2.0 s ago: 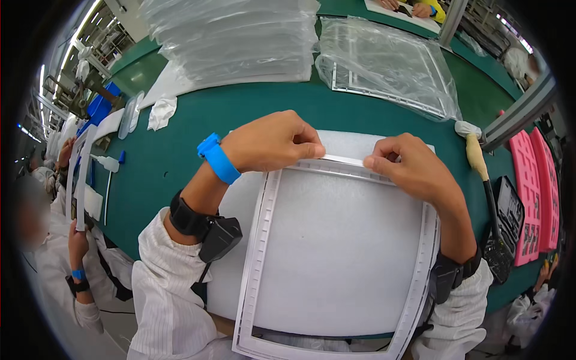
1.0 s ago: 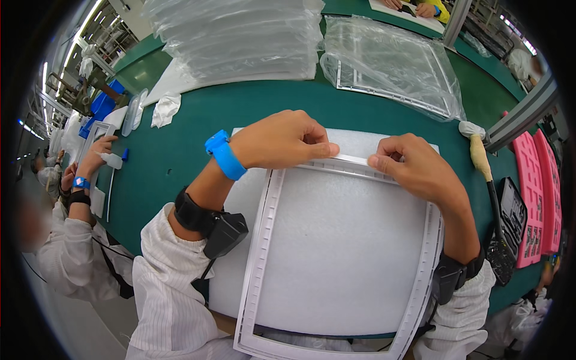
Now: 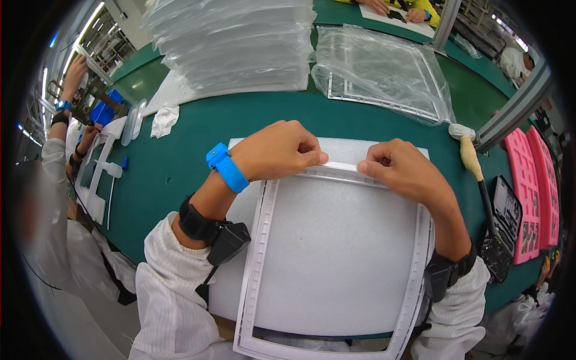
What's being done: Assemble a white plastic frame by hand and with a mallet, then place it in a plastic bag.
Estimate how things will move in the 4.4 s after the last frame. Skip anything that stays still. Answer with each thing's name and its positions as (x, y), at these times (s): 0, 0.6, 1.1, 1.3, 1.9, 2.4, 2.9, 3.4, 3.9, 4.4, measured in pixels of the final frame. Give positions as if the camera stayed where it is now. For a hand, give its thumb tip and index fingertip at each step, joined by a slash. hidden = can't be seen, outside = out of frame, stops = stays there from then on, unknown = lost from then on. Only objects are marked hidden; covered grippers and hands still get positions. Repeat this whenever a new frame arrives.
white plastic frame: (337, 259) (339, 257) (340, 258) (339, 258) (342, 258) (339, 263) (338, 259) (339, 247) (323, 268) (328, 264)
left hand: (325, 161)/(308, 163) (314, 151)/(305, 153) (300, 160)/(294, 156) (298, 159)/(291, 156) (302, 157)/(301, 154) (320, 160)/(312, 162) (333, 169)/(333, 158) (252, 225)/(241, 211) (293, 177)/(284, 171) (351, 181)/(337, 179)
right hand: (361, 167)/(378, 174) (362, 166)/(380, 173) (363, 167)/(380, 173) (362, 168)/(379, 173) (367, 166)/(379, 173) (441, 188)/(444, 184) (415, 260)/(433, 260) (392, 174)/(402, 168) (359, 185)/(367, 184) (373, 183)/(370, 184)

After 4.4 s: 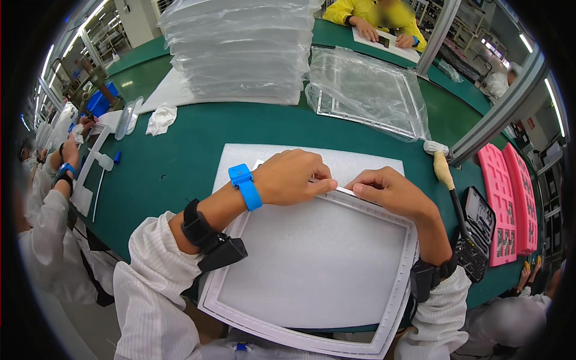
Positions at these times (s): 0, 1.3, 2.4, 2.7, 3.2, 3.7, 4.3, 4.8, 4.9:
left hand: (334, 186)/(321, 186) (342, 193)/(313, 189) (340, 191)/(317, 189) (339, 195)/(322, 195) (334, 197)/(326, 195) (327, 184)/(314, 183) (346, 194)/(319, 190) (301, 176)/(286, 174) (312, 182)/(298, 177)
right hand: (353, 189)/(350, 191) (348, 195)/(359, 200) (351, 193)/(357, 199) (350, 197)/(358, 202) (350, 200)/(356, 202) (364, 197)/(375, 202) (363, 199)/(378, 205) (424, 211)/(429, 207) (428, 237)/(432, 237)

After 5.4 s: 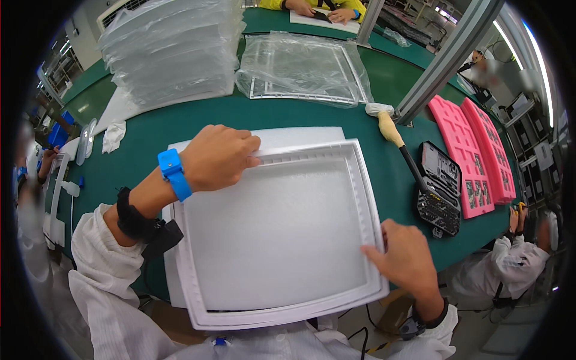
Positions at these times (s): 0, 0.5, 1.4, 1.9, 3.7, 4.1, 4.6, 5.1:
white plastic frame: (279, 234) (271, 233) (270, 240) (267, 235) (268, 239) (271, 240) (269, 238) (271, 246)
left hand: (252, 163)/(244, 155) (194, 239)/(174, 239) (262, 158)/(256, 157) (261, 160)/(254, 162) (238, 161)/(236, 161) (232, 164)/(231, 163) stops
right hand: (363, 251)/(385, 242) (329, 156)/(332, 146) (276, 153)/(286, 158) (273, 158)/(289, 162) (285, 158)/(295, 159) (291, 159)/(300, 160) (294, 154)/(305, 157) (351, 149)/(362, 159)

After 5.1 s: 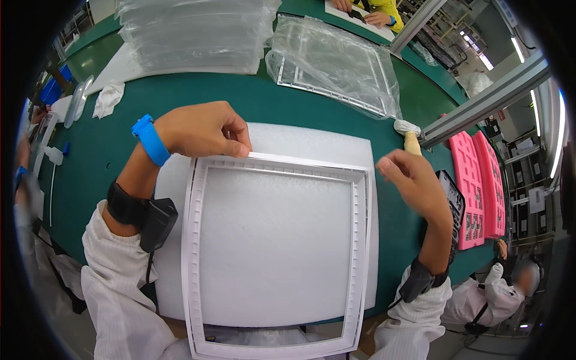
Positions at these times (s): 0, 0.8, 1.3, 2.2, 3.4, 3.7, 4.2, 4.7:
white plastic frame: (277, 256) (278, 250) (282, 229) (240, 251) stops
left hand: (245, 155)/(241, 154) (208, 141)/(193, 131) (207, 212)/(190, 190) (239, 164)/(248, 154) (299, 167)/(284, 169) (296, 165)/(283, 167) (284, 167)/(272, 167) (269, 163)/(248, 167)
right hand: (379, 165)/(385, 176) (360, 256)/(373, 263) (364, 256)/(372, 266) (354, 173)/(357, 169) (312, 168)/(315, 174) (311, 167)/(314, 172) (307, 169)/(316, 176) (293, 168)/(316, 177)

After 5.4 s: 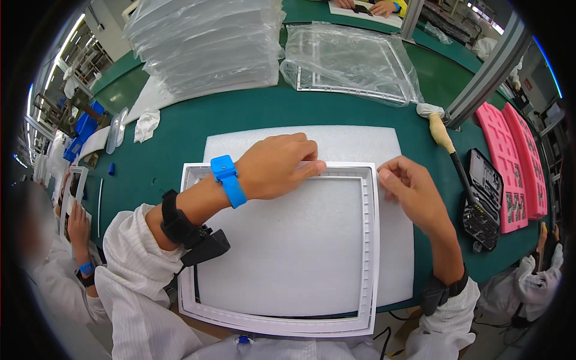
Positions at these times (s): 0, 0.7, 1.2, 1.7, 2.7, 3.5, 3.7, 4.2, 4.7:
white plastic frame: (281, 247) (286, 239) (284, 233) (286, 235) (286, 239) (285, 246) (284, 245) (282, 243) (293, 225)
white foam sheet: (304, 218) (304, 218) (304, 218) (304, 218) (304, 218) (304, 218) (304, 218) (304, 218) (314, 204)
left hand: (320, 167)/(304, 166) (326, 176)/(321, 164) (330, 176)/(321, 167) (331, 176)/(322, 167) (313, 175)/(356, 166) (314, 170)/(355, 164) (315, 169)/(355, 164) (298, 161)/(345, 154) (255, 140)/(272, 108)
right hand: (381, 173)/(380, 176) (377, 222)/(380, 200) (381, 204)/(386, 199) (382, 181)/(388, 195) (370, 162)/(376, 171) (366, 167)/(373, 170) (366, 156)/(375, 171) (373, 241)/(390, 238) (404, 180)/(412, 174)

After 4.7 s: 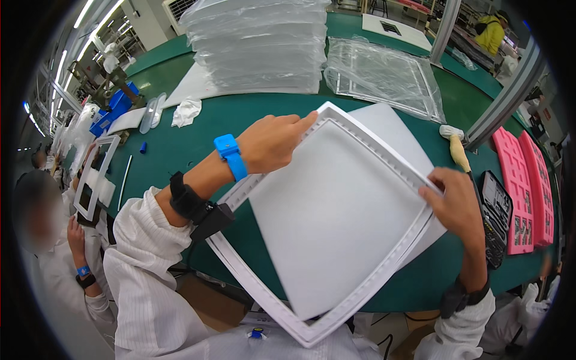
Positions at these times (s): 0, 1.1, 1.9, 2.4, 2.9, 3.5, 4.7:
white plastic frame: (321, 220) (314, 211) (318, 230) (319, 227) (319, 227) (320, 226) (325, 227)
white foam sheet: (340, 205) (325, 208) (320, 219) stops
left hand: (296, 139)/(315, 113) (247, 153)/(247, 126) (355, 138)/(349, 137) (359, 142)/(349, 146) (352, 140)/(346, 141) (339, 143)/(327, 146) (342, 141)/(331, 145)
right hand: (423, 190)/(430, 187) (407, 238)/(423, 213) (372, 139)/(377, 145) (367, 141)/(373, 151) (366, 142)/(373, 151) (387, 137)/(381, 143) (403, 181)/(408, 157)

